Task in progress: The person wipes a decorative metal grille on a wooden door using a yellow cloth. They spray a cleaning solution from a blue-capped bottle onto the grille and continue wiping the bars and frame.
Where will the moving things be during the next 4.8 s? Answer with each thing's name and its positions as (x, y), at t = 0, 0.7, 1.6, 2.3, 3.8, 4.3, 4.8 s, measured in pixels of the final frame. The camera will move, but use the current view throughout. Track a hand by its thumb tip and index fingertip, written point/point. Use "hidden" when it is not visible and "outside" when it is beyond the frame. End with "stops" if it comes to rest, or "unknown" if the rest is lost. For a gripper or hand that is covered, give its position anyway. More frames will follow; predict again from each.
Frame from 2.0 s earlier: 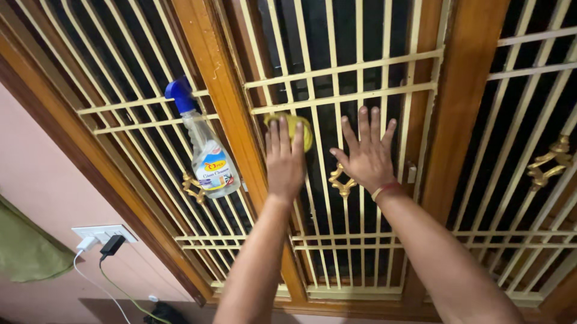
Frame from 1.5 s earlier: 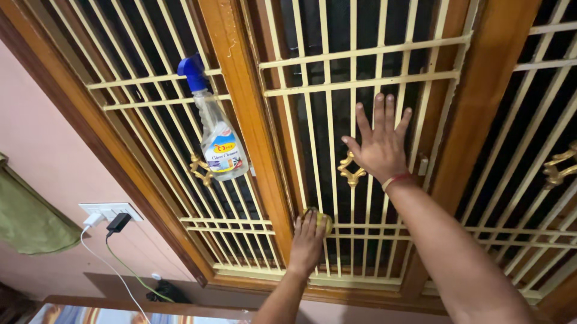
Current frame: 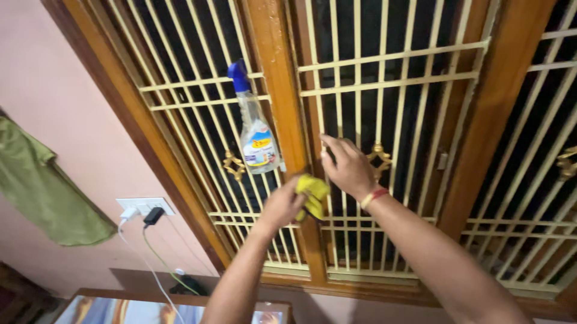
yellow cleaning cloth: (312, 195) (227, 165) (209, 48) (222, 48) (224, 50) (218, 58) (150, 36)
clear spray bottle with blue cap: (253, 124) (269, 120) (272, 147) (271, 157) (255, 164) (240, 168) (247, 161)
left hand: (307, 192)/(306, 177) (220, 169)/(210, 147) (206, 64)/(201, 35) (225, 64)/(212, 34) (233, 70)/(224, 36) (218, 69)/(208, 47) (163, 49)/(135, 36)
right hand: (327, 155)/(324, 137) (258, 110)/(275, 71) (256, 107)/(262, 102) (258, 126)/(263, 119) (239, 135)/(248, 125) (223, 143)/(226, 135) (238, 136)/(241, 132)

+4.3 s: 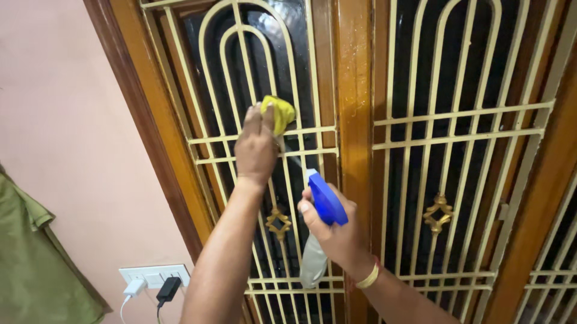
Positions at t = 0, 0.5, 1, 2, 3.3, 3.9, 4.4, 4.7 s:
yellow cleaning cloth: (277, 114) (211, 92) (288, 122) (310, 76) (306, 30) (314, 114) (289, 77) (287, 72)
clear spray bottle with blue cap: (319, 232) (330, 225) (345, 211) (340, 166) (339, 170) (345, 157) (344, 146) (337, 147)
left hand: (273, 125)/(270, 104) (221, 104)/(197, 91) (286, 137)/(295, 114) (322, 105)/(325, 72) (327, 50)/(325, 11) (315, 130)/(319, 118) (310, 99)/(304, 77) (305, 88)/(304, 57)
right hand: (303, 204)/(304, 195) (322, 197)/(323, 193) (331, 158)/(333, 156) (332, 95)/(342, 86) (327, 107)/(336, 93) (329, 87)/(336, 65) (323, 75)/(331, 51) (322, 76)/(329, 64)

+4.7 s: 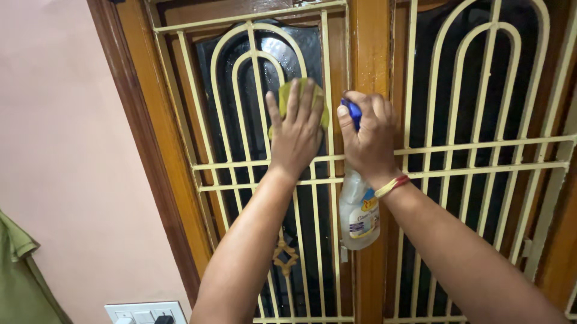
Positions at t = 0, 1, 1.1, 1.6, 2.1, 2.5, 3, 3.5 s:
yellow cleaning cloth: (301, 103) (307, 123) (302, 115) (296, 58) (305, 116) (308, 98) (307, 110) (315, 125)
clear spray bottle with blue cap: (357, 182) (360, 192) (361, 194) (359, 194) (350, 196) (341, 185) stops
left hand: (319, 120)/(319, 89) (307, 149)/(321, 124) (317, 129)/(327, 100) (317, 72)/(301, 40) (321, 131)/(316, 105) (323, 112)/(318, 84) (312, 126)/(317, 99) (321, 146)/(324, 125)
right hand: (341, 109)/(348, 98) (342, 120)/(344, 111) (342, 121)/(344, 112) (336, 122)/(340, 113) (334, 128)/(338, 119) (332, 125)/(336, 115) (333, 131)/(334, 119) (335, 129)/(337, 118)

